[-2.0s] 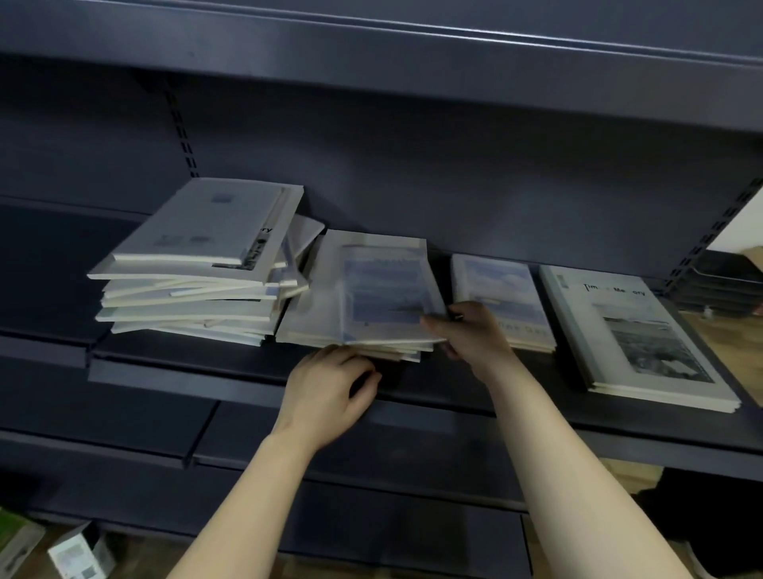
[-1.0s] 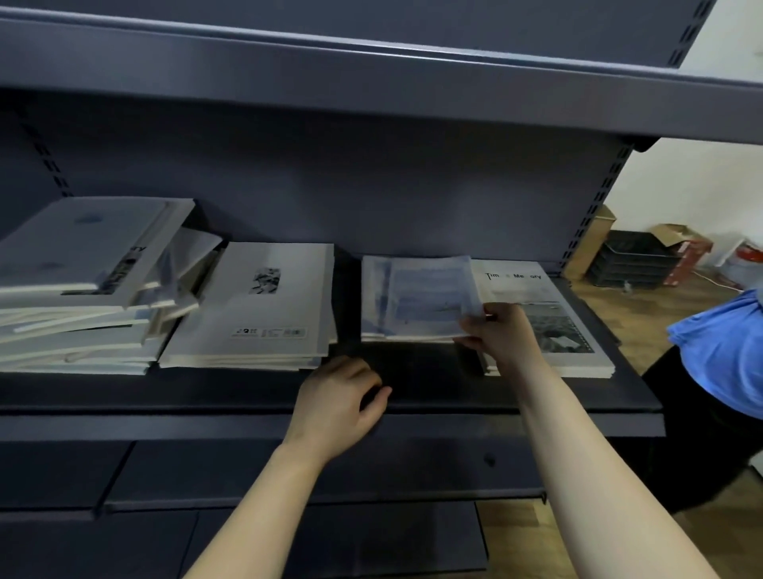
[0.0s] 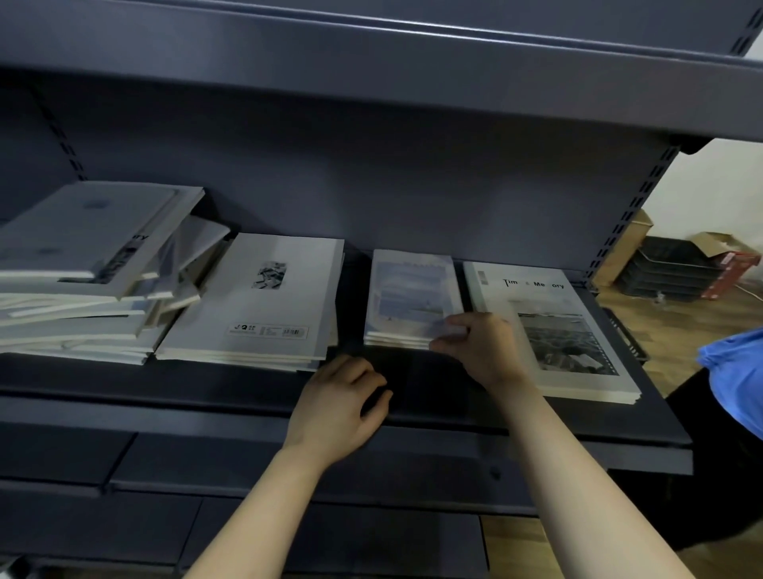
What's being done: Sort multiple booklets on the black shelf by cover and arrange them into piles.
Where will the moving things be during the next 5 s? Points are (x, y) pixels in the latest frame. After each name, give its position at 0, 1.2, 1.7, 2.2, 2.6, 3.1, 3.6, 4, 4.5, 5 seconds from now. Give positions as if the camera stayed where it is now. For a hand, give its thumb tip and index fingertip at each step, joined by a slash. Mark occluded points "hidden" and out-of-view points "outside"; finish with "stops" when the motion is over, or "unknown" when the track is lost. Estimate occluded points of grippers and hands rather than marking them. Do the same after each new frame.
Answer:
large white booklet with photo collage: (263, 296) (263, 296) (281, 295) (328, 283) (329, 243) (346, 265) (458, 281) (534, 323) stops
left hand: (388, 394)/(382, 389) (315, 407)/(318, 400) (298, 408)/(302, 401) (330, 361)/(317, 303) (293, 306)/(286, 279) (325, 313)/(317, 291) (422, 359)/(415, 338) (455, 383)/(435, 381) stops
right hand: (433, 343)/(440, 324) (296, 317)/(330, 320) (306, 332)/(338, 314) (356, 306)/(358, 298) (380, 283)/(361, 293) (368, 342)/(379, 332) (515, 315)/(511, 309) (601, 343)/(594, 340) (608, 344)/(604, 349) (604, 346)/(610, 355)

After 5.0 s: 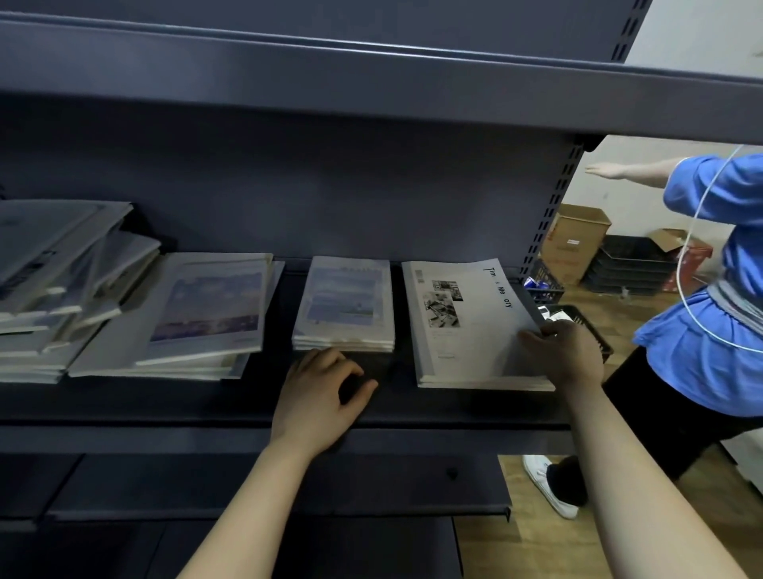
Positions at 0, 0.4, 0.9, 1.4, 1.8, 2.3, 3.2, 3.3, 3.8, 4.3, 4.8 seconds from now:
small purple sunset booklet: (205, 309) (205, 309) (205, 309) (205, 309) (205, 309) (205, 309) (237, 288) (263, 268) (353, 294) (342, 294) (340, 293)
left hand: (372, 382)/(361, 378) (371, 383)/(360, 378) (370, 382)/(359, 379) (370, 382)/(358, 377) (344, 394)/(342, 383) (250, 407)/(256, 396) (241, 407)/(246, 395) (249, 404)/(253, 394) (286, 399)/(283, 397) stops
right hand: (526, 337)/(533, 345) (506, 369)/(516, 356) (497, 385)/(503, 336) (421, 386)/(429, 344) (389, 336)/(394, 327) (255, 330)/(249, 348) (267, 312)/(275, 311) (294, 303)/(302, 300) (379, 319)/(382, 326) (374, 314)/(375, 309) (359, 337)/(371, 327)

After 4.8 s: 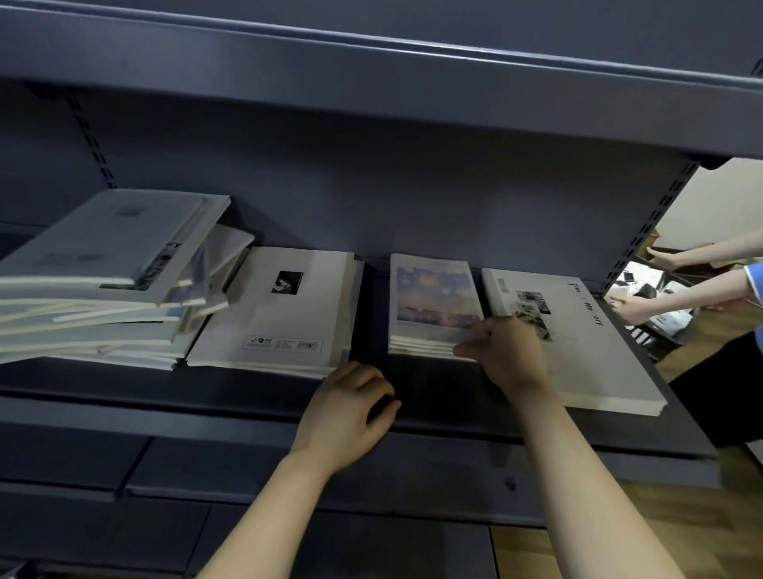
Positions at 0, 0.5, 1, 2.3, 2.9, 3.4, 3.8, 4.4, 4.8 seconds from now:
large Time Memory booklet with black photo: (280, 308) (280, 308) (265, 307) (286, 250) (388, 273) (554, 319) (578, 343) (566, 333) (563, 334)
left hand: (398, 404)/(392, 399) (396, 404)/(390, 399) (303, 380)/(303, 371) (284, 304)/(268, 265) (400, 316)/(343, 273) (476, 390)/(456, 375) (480, 397)/(457, 386) stops
right hand: (457, 346)/(468, 336) (458, 346)/(471, 335) (339, 328)/(348, 344) (343, 287)/(326, 308) (423, 312)/(422, 298) (606, 340)/(601, 332) (627, 361)/(633, 367) (618, 350)/(624, 357) (622, 352)/(644, 346)

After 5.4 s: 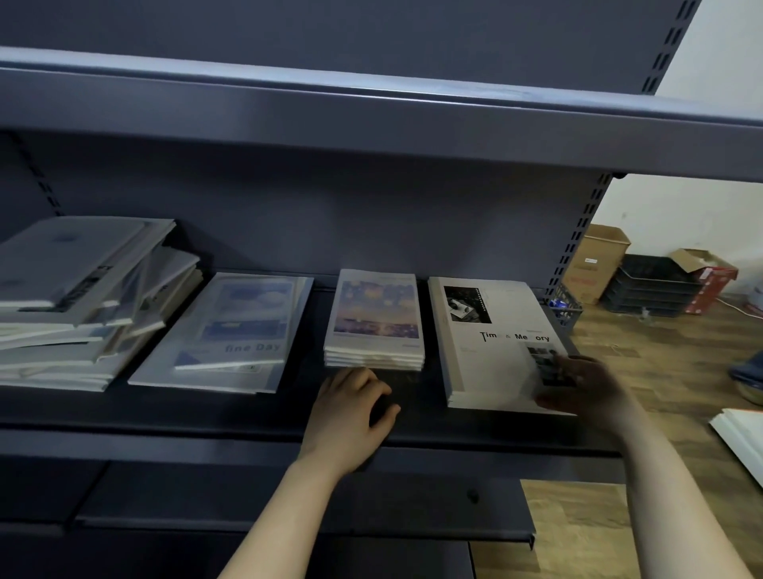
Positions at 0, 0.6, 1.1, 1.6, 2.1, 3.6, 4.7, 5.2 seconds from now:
small blue Fine Day booklet: (242, 321) (242, 321) (242, 321) (240, 322) (281, 283) (370, 305) (365, 305) (360, 302)
left hand: (398, 405)/(392, 390) (296, 405)/(300, 401) (227, 413)/(229, 409) (208, 399)/(208, 394) (262, 397)/(261, 390) (343, 404)/(339, 392) (315, 400)/(319, 389) (220, 410)/(227, 387)
right hand: (536, 407)/(545, 373) (335, 330)/(324, 328) (245, 340)/(285, 333) (261, 346)/(292, 344) (327, 304)/(330, 296) (398, 327)/(420, 328) (391, 354)/(403, 330) (250, 363)/(273, 358)

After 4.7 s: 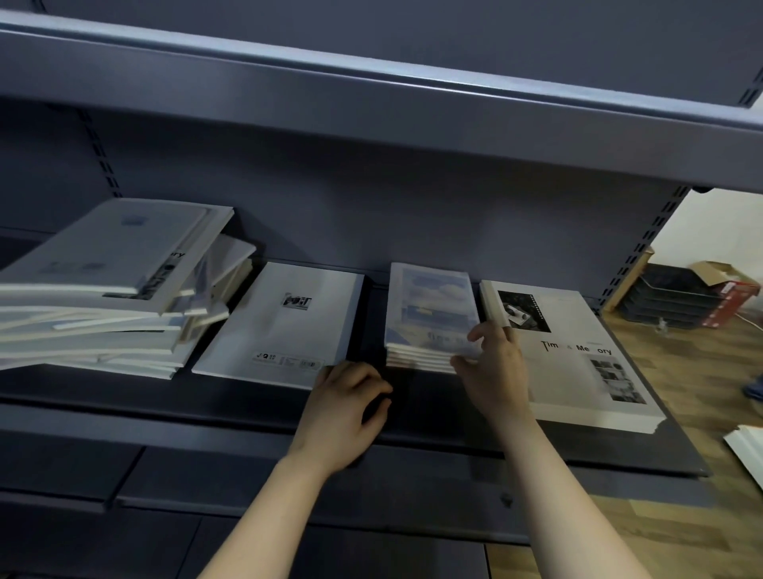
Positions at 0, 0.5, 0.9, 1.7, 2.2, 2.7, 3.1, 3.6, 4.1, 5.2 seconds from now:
large Time Memory booklet with POST logo: (288, 324) (295, 324) (299, 323) (293, 286) (295, 268) (377, 278) (527, 309) (564, 348) stops
left hand: (386, 403)/(387, 391) (288, 406)/(296, 383) (258, 400)/(270, 380) (255, 341)/(254, 290) (243, 301)/(218, 272) (355, 329)/(303, 284) (453, 407)/(444, 383) (454, 407)/(447, 390) (456, 408)/(448, 383) (454, 410)/(448, 384)
right hand: (457, 359)/(470, 336) (319, 361)/(340, 356) (281, 369)/(333, 337) (311, 282)/(289, 294) (315, 329)/(323, 326) (414, 319)/(422, 299) (580, 335)/(583, 324) (624, 376)/(628, 362) (618, 367)/(625, 368) (604, 426)/(613, 370)

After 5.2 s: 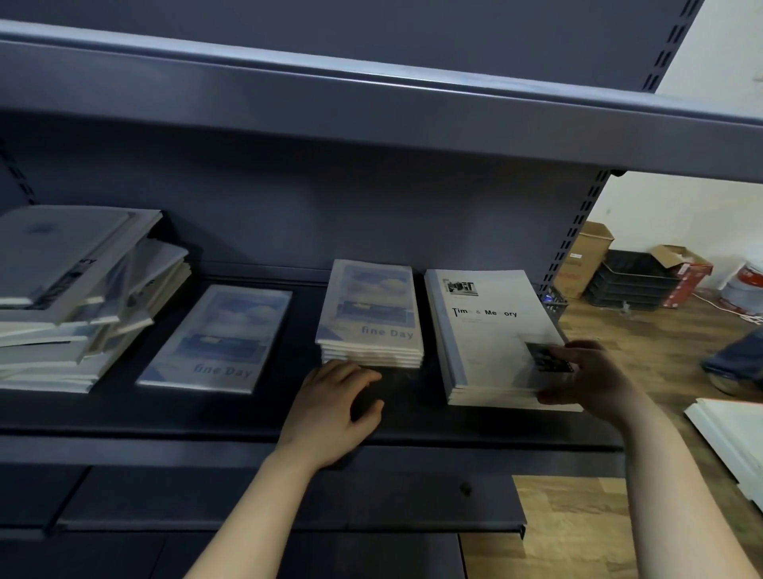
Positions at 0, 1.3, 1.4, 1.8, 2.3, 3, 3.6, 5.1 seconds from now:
small blue Fine Day booklet: (221, 337) (204, 332) (204, 332) (209, 334) (198, 326) (209, 291) (375, 295) (360, 296)
left hand: (381, 402)/(380, 377) (160, 404)/(162, 402) (162, 404)/(162, 403) (164, 402)/(162, 401) (147, 389)/(152, 383) (182, 329)/(190, 302) (242, 355)/(251, 345) (241, 358)/(248, 343)
right hand: (536, 408)/(546, 352) (190, 361)/(259, 332) (191, 369)/(257, 332) (203, 370)/(265, 333) (259, 333)/(260, 333) (259, 341)/(279, 305) (412, 314)/(411, 311) (388, 352)/(399, 326)

